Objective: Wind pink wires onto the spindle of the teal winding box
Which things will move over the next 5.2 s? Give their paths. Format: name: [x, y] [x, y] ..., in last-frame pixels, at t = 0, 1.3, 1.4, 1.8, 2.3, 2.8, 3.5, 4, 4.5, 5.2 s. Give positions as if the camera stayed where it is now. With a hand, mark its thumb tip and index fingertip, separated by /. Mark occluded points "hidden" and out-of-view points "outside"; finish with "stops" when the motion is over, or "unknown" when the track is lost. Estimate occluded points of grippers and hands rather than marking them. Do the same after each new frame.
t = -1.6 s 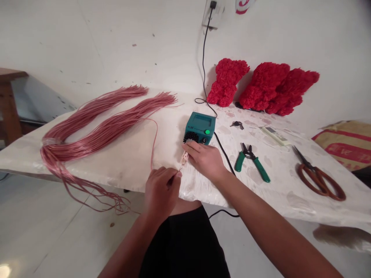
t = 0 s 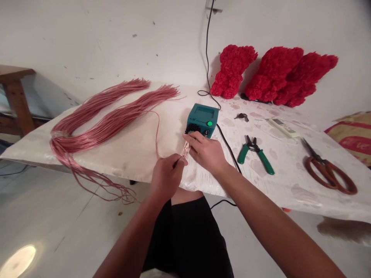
single pink wire: [159, 120] [159, 133] [159, 134] [160, 135] [161, 138] [162, 139] [162, 138] [163, 139] stops
left hand: [182, 160]/[186, 166] [174, 196]/[170, 215] [174, 198]/[172, 216] [173, 200]/[179, 215] [175, 205]/[173, 226] [175, 207]/[172, 228] [175, 209]/[173, 229] [176, 212]/[176, 230] [176, 210]/[178, 228] [177, 211]/[170, 231]
right hand: [191, 145]/[183, 135] [179, 203]/[177, 196] [181, 200]/[180, 202] [191, 197]/[190, 198] [179, 210]/[178, 201] [188, 205]/[175, 196] [184, 206]/[175, 204] [190, 209]/[176, 205] [192, 208]/[185, 207] [185, 213]/[182, 216]

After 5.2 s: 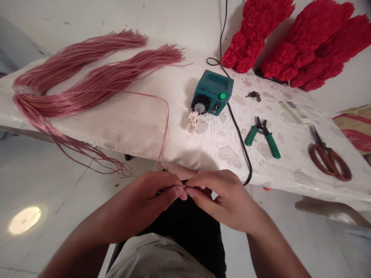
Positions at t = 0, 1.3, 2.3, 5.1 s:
single pink wire: [168, 108] [168, 107] [168, 107] [147, 83]
left hand: [181, 189]/[173, 209] [180, 185]/[173, 206] [176, 190]/[181, 204] [183, 130]/[183, 130]
right hand: [189, 192]/[186, 194] [186, 188]/[189, 193] [198, 189]/[198, 194] unknown

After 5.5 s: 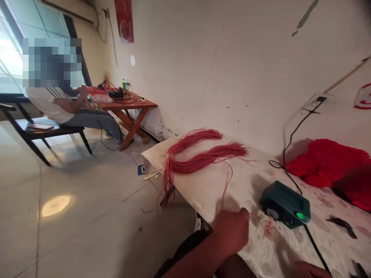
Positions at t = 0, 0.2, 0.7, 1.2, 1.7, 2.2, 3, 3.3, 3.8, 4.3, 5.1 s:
single pink wire: [232, 171] [234, 171] [230, 172] [223, 175] [240, 196] [245, 208] [237, 211] [235, 212] [234, 212] [237, 213] [236, 215]
left hand: [249, 228]/[245, 221] [251, 224]/[248, 218] [253, 225]/[251, 218] [236, 208]/[245, 216] [208, 200]/[213, 211] [204, 208]/[203, 217] [200, 216]/[198, 224] [199, 218]/[200, 229] [207, 229]/[210, 242] [210, 231]/[206, 237] [209, 228]/[204, 234]

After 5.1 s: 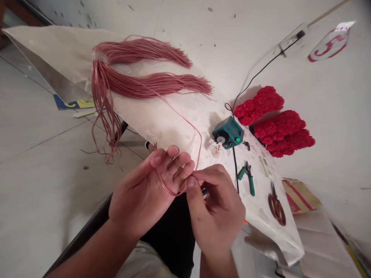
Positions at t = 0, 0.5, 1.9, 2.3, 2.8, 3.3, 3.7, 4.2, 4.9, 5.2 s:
single pink wire: [201, 137] [201, 138] [205, 143] [208, 142] [207, 143] [218, 140] [250, 156] [307, 193] [338, 230] hidden
left hand: [161, 155]/[153, 162] [162, 159]/[148, 157] [166, 156]/[169, 165] [170, 159]/[171, 159] [170, 160]/[170, 161] [175, 164]/[175, 165] [187, 182]/[202, 176] unknown
right hand: [191, 178]/[189, 181] [199, 176]/[197, 184] [208, 194]/[196, 193] [202, 198]/[200, 192] [202, 199]/[201, 195] [203, 205]/[203, 199] [233, 245]/[231, 236] unknown

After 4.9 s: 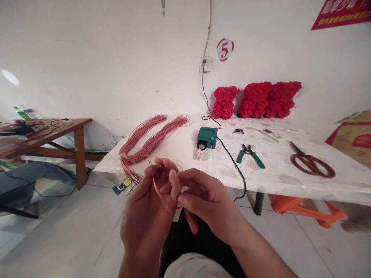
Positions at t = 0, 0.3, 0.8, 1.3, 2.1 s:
single pink wire: [179, 166] [180, 166] [171, 159] [176, 160] [167, 163]
left hand: [154, 174]/[147, 161] [157, 171]/[149, 160] [170, 173]/[165, 166] [176, 177]/[175, 169] [185, 176]/[181, 174]
right hand: [178, 196]/[171, 186] [174, 197]/[167, 181] [184, 188]/[187, 186] [191, 184]/[192, 182] [199, 181]/[197, 192]

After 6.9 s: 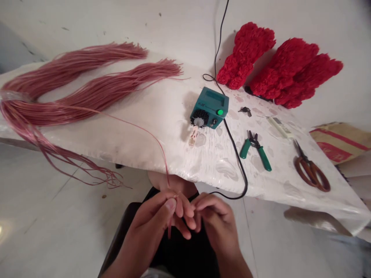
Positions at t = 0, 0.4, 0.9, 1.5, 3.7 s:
single pink wire: [158, 141] [161, 133] [161, 131] [161, 130] hidden
left hand: [176, 198]/[180, 219] [185, 216]/[185, 234] [183, 216]/[168, 239] [187, 226]/[173, 244] unknown
right hand: [200, 207]/[198, 212] [209, 217]/[196, 208] [194, 213]/[193, 220] [196, 227]/[205, 239] unknown

